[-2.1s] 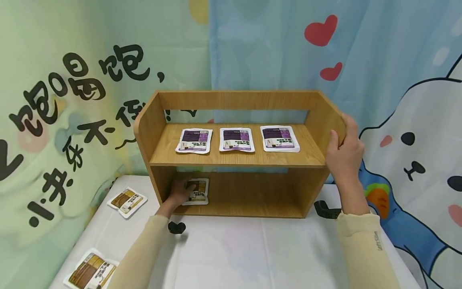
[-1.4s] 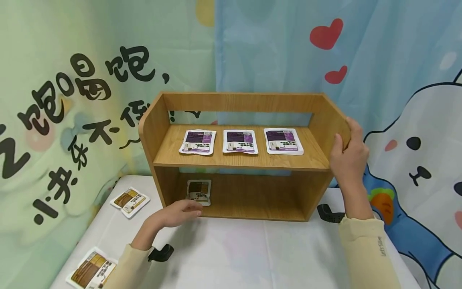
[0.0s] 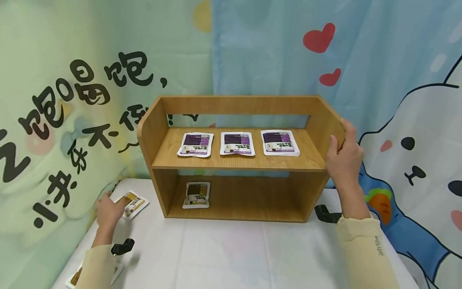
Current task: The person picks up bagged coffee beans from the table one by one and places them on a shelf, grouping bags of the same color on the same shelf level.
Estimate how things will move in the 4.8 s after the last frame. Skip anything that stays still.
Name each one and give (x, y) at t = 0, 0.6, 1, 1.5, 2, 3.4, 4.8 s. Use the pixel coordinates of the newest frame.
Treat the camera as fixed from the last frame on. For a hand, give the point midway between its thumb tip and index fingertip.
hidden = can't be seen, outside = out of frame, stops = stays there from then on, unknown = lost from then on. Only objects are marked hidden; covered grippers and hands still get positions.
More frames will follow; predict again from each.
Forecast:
yellow-brown coffee bean bag: (132, 205) (133, 205) (133, 204) (134, 208) (140, 217) (177, 237) (224, 209)
left hand: (140, 193) (146, 194) (150, 196) (154, 197) (161, 205) (198, 223) (242, 197)

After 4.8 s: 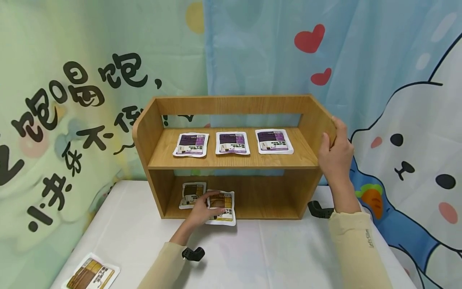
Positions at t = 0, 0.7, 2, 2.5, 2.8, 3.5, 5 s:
yellow-brown coffee bean bag: (220, 208) (228, 196) stops
left hand: (238, 196) (245, 186) (247, 186) (246, 186) (246, 186) (242, 188) (152, 227)

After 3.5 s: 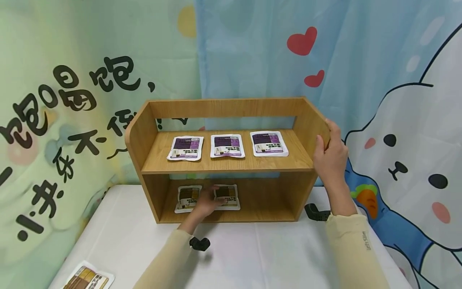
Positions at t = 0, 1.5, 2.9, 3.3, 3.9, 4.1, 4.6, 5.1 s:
yellow-brown coffee bean bag: (88, 280) (88, 280) hidden (111, 260) (125, 246) (135, 247) (169, 233) (205, 217)
left hand: (238, 191) (147, 232) unknown

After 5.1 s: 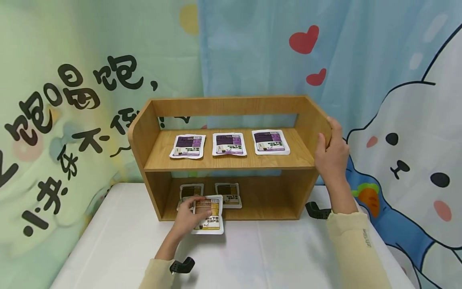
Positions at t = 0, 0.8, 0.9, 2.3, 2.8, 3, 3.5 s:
yellow-brown coffee bean bag: (207, 214) (243, 202) (246, 201) (257, 198) (263, 197) stops
left hand: (226, 200) (258, 189) (261, 188) (271, 184) (277, 184) stops

